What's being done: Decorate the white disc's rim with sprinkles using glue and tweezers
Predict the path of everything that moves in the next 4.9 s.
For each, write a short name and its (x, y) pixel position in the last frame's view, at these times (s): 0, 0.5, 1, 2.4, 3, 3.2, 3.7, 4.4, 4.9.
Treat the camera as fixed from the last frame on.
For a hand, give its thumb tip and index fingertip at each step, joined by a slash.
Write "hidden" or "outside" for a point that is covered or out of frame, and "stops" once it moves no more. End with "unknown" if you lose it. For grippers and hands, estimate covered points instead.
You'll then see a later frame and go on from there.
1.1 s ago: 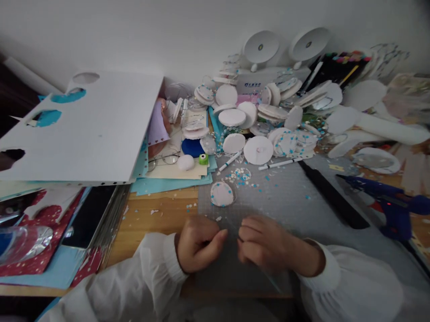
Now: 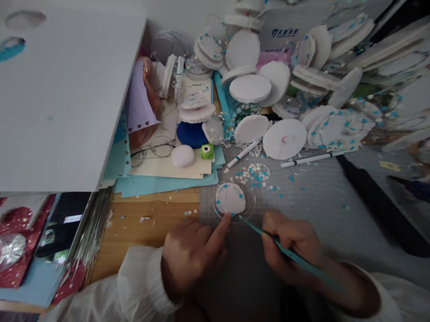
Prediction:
teal tweezers: (286, 250) (281, 247) (280, 245) (281, 224) (280, 223) (283, 222) (286, 221) (329, 226) (346, 216)
left hand: (220, 236)/(231, 216) (220, 235)/(231, 216) (221, 235)/(231, 215) (219, 236)/(231, 217) (219, 236)/(231, 217) (220, 235)/(231, 216) (219, 237)/(231, 217) (239, 302)/(251, 279) (240, 313)/(253, 288)
right hand: (264, 234)/(290, 255) (260, 229)/(282, 251) (259, 229)/(280, 248) (261, 217)/(274, 223) (261, 217)/(275, 223) (263, 215)/(276, 221) (267, 214)/(281, 221) (305, 214)/(320, 221) (308, 204)/(318, 199)

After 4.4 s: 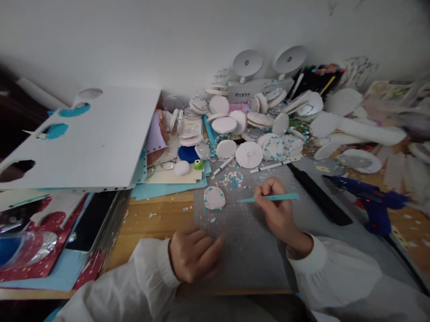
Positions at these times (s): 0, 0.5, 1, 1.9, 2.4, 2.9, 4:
teal tweezers: (269, 198) (274, 189) (262, 180) (266, 182) (260, 220) (259, 220) (252, 216)
tiny white flower sprinkle: hidden hidden hidden (244, 184) (221, 218) (221, 220) (221, 227)
left hand: (218, 253)/(226, 238) (219, 258)/(228, 244) (213, 243)/(224, 237) (214, 241)/(226, 235) (222, 226)/(224, 223) (220, 218)/(220, 225) (221, 230)/(223, 237)
right hand: (255, 193)/(266, 197) (257, 186)/(261, 182) (254, 182)/(255, 181) (258, 184)/(259, 184) (253, 224)/(253, 222) (250, 225)/(250, 221) (246, 219)/(250, 218)

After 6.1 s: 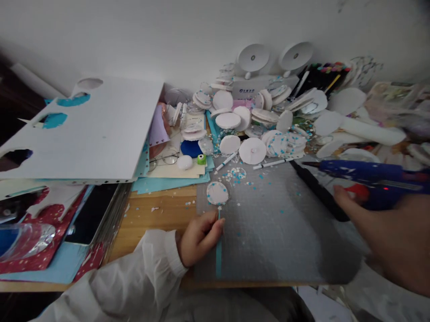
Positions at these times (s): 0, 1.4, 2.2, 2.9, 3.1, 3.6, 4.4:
teal tweezers: (219, 245) (216, 233) (217, 233) (217, 234) (217, 236) stops
blue hot glue gun: (380, 179) (260, 189) (261, 190) (263, 191) (274, 185) (264, 193) (266, 194)
left hand: (224, 220)/(217, 236) (223, 220)/(210, 232) stops
right hand: (331, 188)/(358, 189) (261, 204)/(271, 211) (261, 205)/(269, 212) (263, 203)/(272, 210) (264, 199)/(275, 205) (256, 206)/(267, 208) (263, 205)/(269, 211)

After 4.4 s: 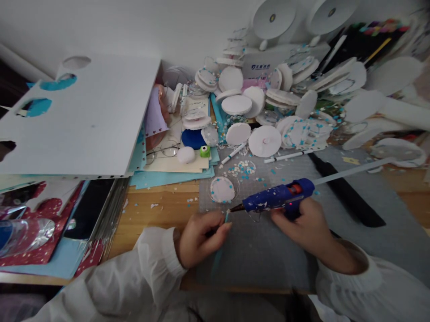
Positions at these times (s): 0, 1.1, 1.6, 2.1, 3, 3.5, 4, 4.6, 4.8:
teal tweezers: (220, 244) (221, 244) (222, 252) (222, 254) (259, 251) (282, 210) (279, 208) (288, 219) (288, 224)
blue hot glue gun: (282, 197) (322, 178) (412, 194) (405, 193) stops
white disc with wire rim and sprinkles: (222, 190) (222, 190) (222, 190) (222, 190) (222, 190) (221, 190) (221, 187) (224, 197) (226, 200)
tiny white flower sprinkle: (228, 211) (228, 212) (226, 216) (221, 212) (233, 218) (241, 198) (240, 197) (240, 213) (239, 214)
left hand: (230, 226)/(213, 239) (229, 226)/(211, 240) (232, 229)/(217, 246) (229, 222)/(222, 244) (229, 241)/(225, 255) (222, 222)/(231, 207) (219, 215)/(227, 199) (222, 216)/(225, 211) (221, 219)/(226, 214)
right hand: (274, 206)/(282, 213) (305, 188)/(315, 179) (379, 195)/(397, 198) (360, 246)/(384, 253) (253, 253)/(265, 269) (266, 199)/(278, 206) (262, 199)/(273, 205) (270, 208)/(284, 215) (271, 212)/(284, 219)

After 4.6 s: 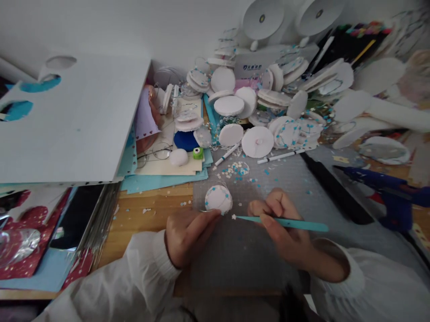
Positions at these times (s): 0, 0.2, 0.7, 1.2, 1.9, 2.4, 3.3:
teal tweezers: (281, 222) (281, 228) (278, 231) (277, 236) (273, 232) (272, 230) (295, 213)
left hand: (216, 220)/(219, 215) (215, 223)/(220, 218) (214, 227)/(222, 220) (214, 227)/(222, 220) (216, 229)/(224, 222) (214, 228)/(222, 221) (214, 222)/(221, 217)
right hand: (262, 211)/(276, 218) (263, 215)/(277, 222) (259, 219)/(274, 227) (258, 223)/(272, 231) (257, 220)/(268, 229) (255, 219)/(267, 228) (274, 205)/(290, 210)

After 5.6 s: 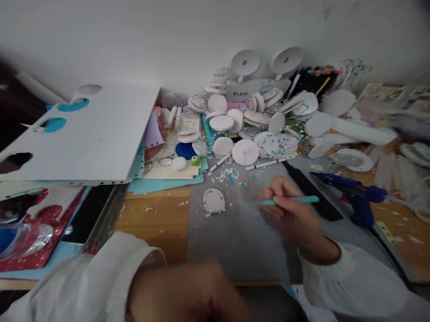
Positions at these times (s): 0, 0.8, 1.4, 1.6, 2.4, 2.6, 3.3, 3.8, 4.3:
teal tweezers: (286, 201) (250, 246) (250, 267) (251, 266) (287, 228) (271, 226) (238, 201) (283, 191) (270, 187)
left hand: (238, 320)/(246, 319) (230, 236)/(221, 246) (216, 255)/(211, 252) (216, 249)/(210, 247) (215, 241)/(208, 241) (222, 257)/(216, 254) unknown
right hand: (274, 197)/(281, 202) (259, 251)/(251, 259) (254, 277)/(259, 287) (251, 270)/(251, 282) (292, 243)/(283, 247) (257, 226)/(241, 222) (231, 203)/(223, 203) (275, 188)/(262, 177) (257, 180)/(252, 176)

